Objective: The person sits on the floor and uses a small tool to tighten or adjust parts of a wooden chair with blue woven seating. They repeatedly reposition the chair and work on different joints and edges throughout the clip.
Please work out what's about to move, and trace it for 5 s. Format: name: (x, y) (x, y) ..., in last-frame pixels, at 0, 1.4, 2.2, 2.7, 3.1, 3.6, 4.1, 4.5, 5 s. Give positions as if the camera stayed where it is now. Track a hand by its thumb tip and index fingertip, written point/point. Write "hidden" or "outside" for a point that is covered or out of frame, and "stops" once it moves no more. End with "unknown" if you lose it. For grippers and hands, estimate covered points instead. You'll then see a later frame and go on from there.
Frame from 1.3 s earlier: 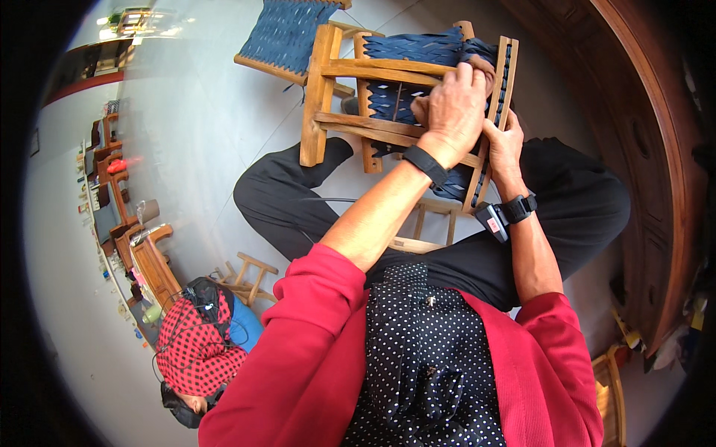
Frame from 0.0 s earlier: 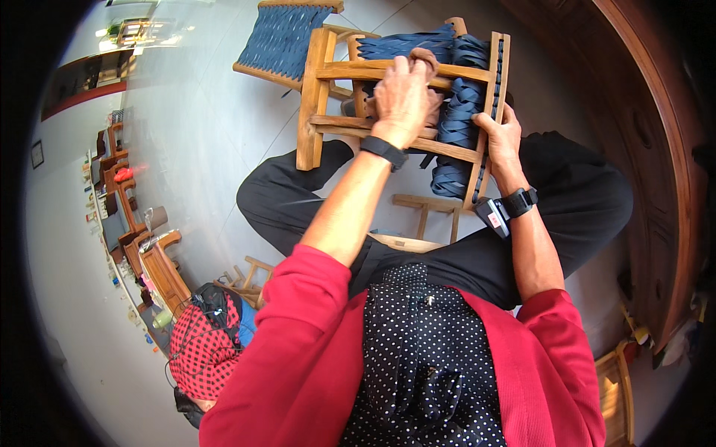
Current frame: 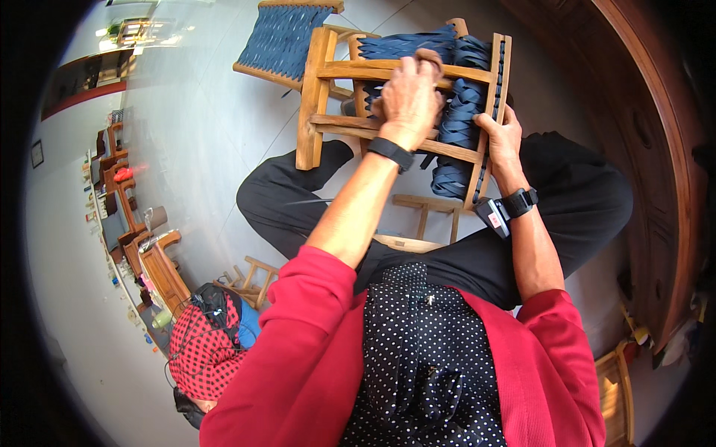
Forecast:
brown cloth: (432, 76) (422, 91) (332, 92) (334, 80) (341, 99) (341, 102) (340, 105) (344, 73) (342, 98)
left hand: (429, 86)/(426, 71) (407, 83)/(410, 68) (312, 82)/(305, 72) (312, 49)/(306, 48) (320, 88)/(314, 83) (320, 88)/(310, 86) (324, 95)/(315, 92) (328, 41)/(315, 41) (323, 75)/(312, 73)
right hand: (477, 114)/(487, 101) (477, 116)/(488, 102) (481, 118)/(492, 103) (483, 123)/(497, 101) (472, 110)/(487, 77) (383, 118)/(408, 122) (372, 137)/(408, 119) stops

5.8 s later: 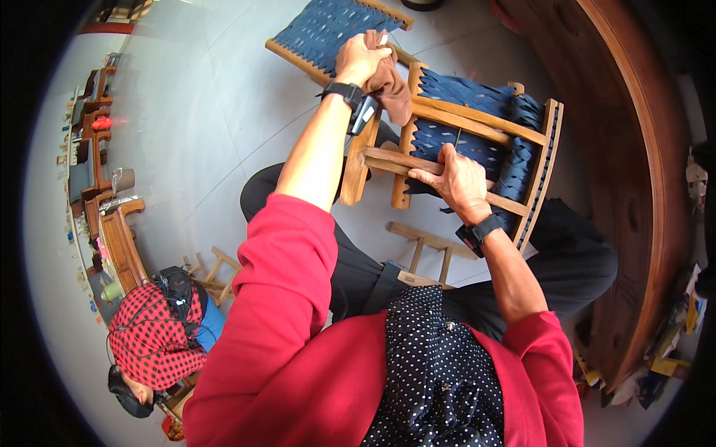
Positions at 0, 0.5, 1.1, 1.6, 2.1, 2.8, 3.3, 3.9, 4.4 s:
brown cloth: (388, 80) (383, 102) (384, 105) (383, 119) (387, 104) (383, 73) (383, 109) (378, 144) (377, 142)
left hand: (385, 52)/(373, 45) (379, 70)/(370, 59) (378, 74)/(372, 66) (374, 95)/(365, 80) (382, 86)/(369, 74) (370, 40)/(359, 41) (379, 88)/(369, 71) (366, 133)/(354, 114) (374, 135)/(361, 113)

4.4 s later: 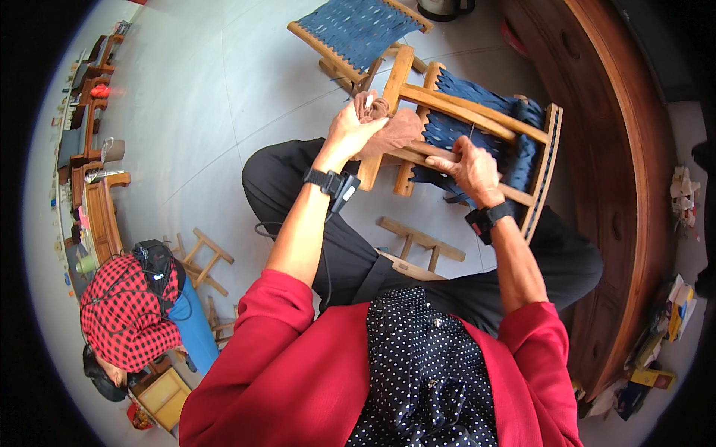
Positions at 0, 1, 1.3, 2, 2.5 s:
wooden folding stool with blue woven seat: (465, 136) (481, 131) stops
brown cloth: (387, 126) (409, 121) (394, 151) (396, 133) (390, 155)
left hand: (386, 119)/(374, 98) (418, 97)/(411, 79) (395, 136)/(384, 111) (403, 113)/(394, 91) (395, 141)/(384, 116)
right hand: (430, 160)/(459, 155) (450, 142)/(475, 152) stops

